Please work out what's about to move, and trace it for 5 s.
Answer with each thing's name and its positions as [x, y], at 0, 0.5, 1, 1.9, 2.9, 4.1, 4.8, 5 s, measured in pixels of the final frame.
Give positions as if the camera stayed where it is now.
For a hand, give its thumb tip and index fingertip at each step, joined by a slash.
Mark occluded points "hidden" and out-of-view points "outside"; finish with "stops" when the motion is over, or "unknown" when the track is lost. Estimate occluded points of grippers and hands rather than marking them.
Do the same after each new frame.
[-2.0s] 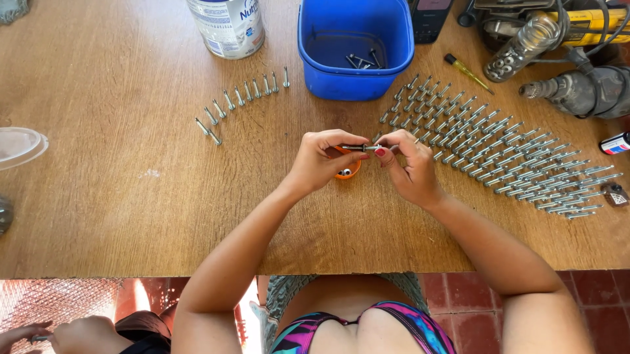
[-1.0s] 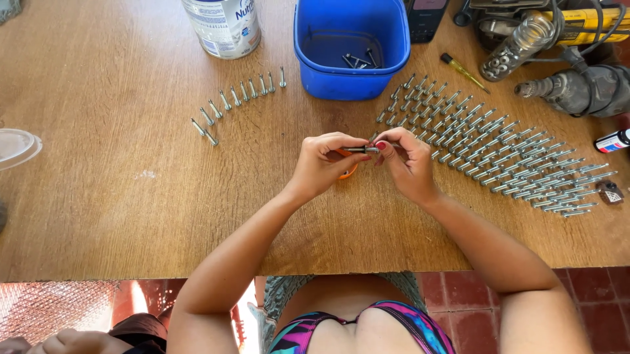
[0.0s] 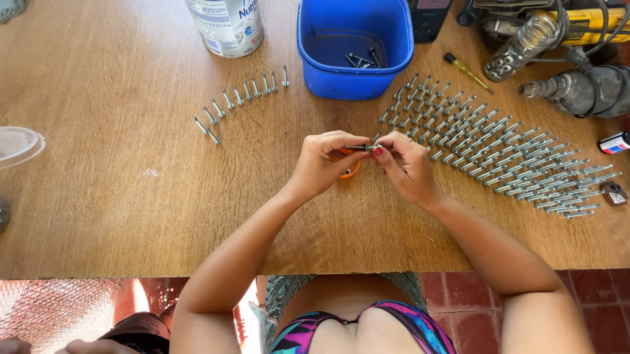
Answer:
silver hex-head screw with washer: [363, 148] [361, 150] [361, 145] [360, 147] [361, 152] [372, 147] [371, 147] [376, 150]
right hand: [376, 146]/[373, 153] [374, 148]/[373, 164] [378, 147]/[375, 146] [378, 144]/[375, 146] [378, 146]/[376, 154] [366, 160]/[359, 155] [370, 158]/[360, 153] [363, 169]/[364, 161]

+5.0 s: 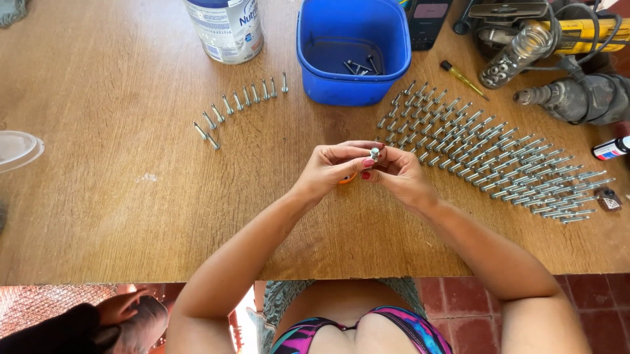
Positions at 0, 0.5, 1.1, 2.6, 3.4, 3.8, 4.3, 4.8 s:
left hand: [374, 163]/[377, 152] [368, 157]/[371, 148] [369, 158]/[372, 149] [366, 156]/[371, 149] [366, 156]/[372, 149] [370, 158]/[377, 151] [368, 154]/[375, 147] [367, 152]/[374, 144]

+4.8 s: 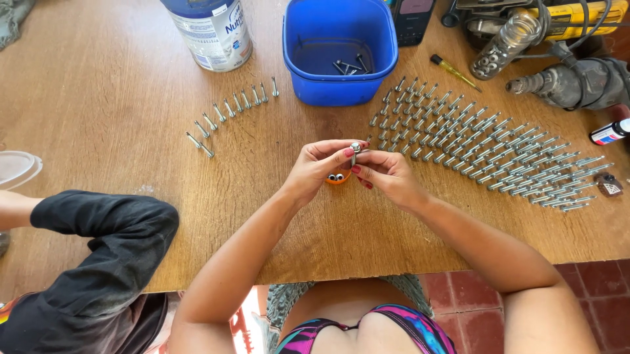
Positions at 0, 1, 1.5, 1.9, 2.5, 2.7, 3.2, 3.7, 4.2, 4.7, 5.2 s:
silver hex-head screw with washer: [354, 153] [359, 147] [382, 113] [365, 63] hidden hidden hidden hidden hidden hidden hidden
silver hex-head screw: [275, 88] [275, 88] [275, 88] [275, 88] [275, 88] [284, 94] [311, 112] [347, 137] [377, 141] stops
left hand: [355, 152]/[362, 143] [351, 147]/[353, 131] [332, 179]/[331, 172] [335, 183]/[332, 180] [330, 182]/[331, 185] [328, 182]/[333, 180] [329, 191]/[333, 191] [335, 190]/[334, 185] [336, 171]/[336, 166] [331, 177]/[329, 169] [333, 170]/[334, 165]
right hand: [355, 169]/[348, 165] [354, 162]/[358, 160] [385, 126]/[373, 124] [374, 68]/[369, 61] [286, 80]/[282, 78] [262, 75]/[262, 80] [275, 74]/[276, 88] [362, 136]/[356, 127] [393, 130]/[386, 132] [384, 134]/[379, 131] [370, 149]/[367, 137]

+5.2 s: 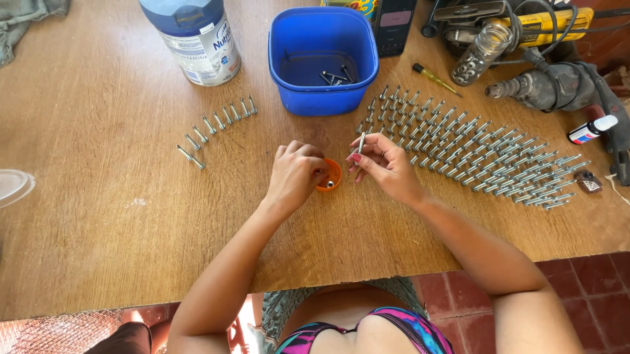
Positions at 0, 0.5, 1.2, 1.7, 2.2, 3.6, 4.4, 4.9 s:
silver hex-head screw: [361, 146] [363, 143] [354, 152] [350, 157] [349, 155] [344, 155] [345, 155] [345, 149]
left hand: [323, 177]/[324, 173] [324, 188]/[325, 180] [329, 189]/[331, 184] [329, 174]/[333, 157] [332, 154]/[327, 132] [337, 161]/[336, 150] stops
right hand: [356, 156]/[353, 144] [359, 153]/[355, 142] [353, 161]/[346, 152] [352, 165]/[344, 156] [352, 160]/[347, 151] [357, 157]/[347, 151] [359, 153]/[356, 154] [357, 153]/[355, 139]

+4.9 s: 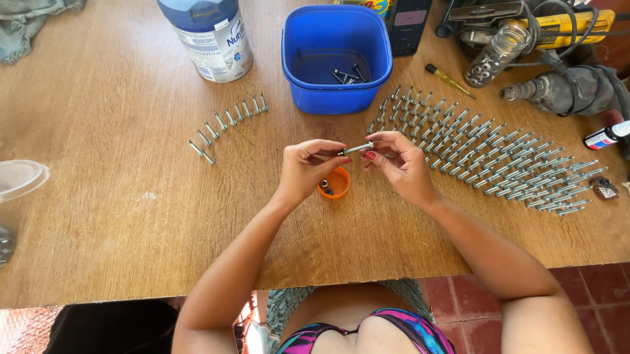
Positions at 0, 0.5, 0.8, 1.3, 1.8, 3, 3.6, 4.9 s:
right hand: [369, 152]/[368, 139] [375, 146]/[373, 167] [371, 149]/[365, 142] [370, 150]/[365, 157] [366, 158]/[368, 146] [373, 150]/[370, 169] [367, 156]/[365, 150] [362, 161]/[365, 150]

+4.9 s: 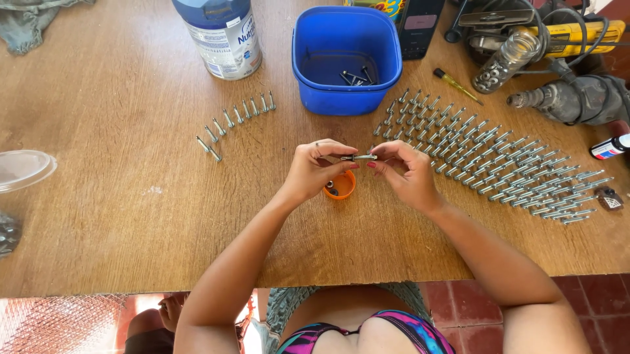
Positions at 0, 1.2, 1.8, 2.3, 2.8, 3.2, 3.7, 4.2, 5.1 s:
small dark sealing washer: [351, 157] [353, 158] [355, 161] [360, 159] [366, 163] [367, 162] [367, 163] [363, 164] [359, 158]
left hand: [356, 164]/[355, 151] [357, 165]/[357, 151] [360, 168]/[361, 153] [335, 161]/[337, 138] [246, 331]/[243, 323] [258, 349]/[259, 344] [242, 322]/[240, 318] [296, 174]/[291, 148] [362, 165]/[360, 150]
right hand: [370, 161]/[373, 151] [374, 158]/[367, 160] [375, 156]/[369, 169] [376, 157]/[372, 152] stops

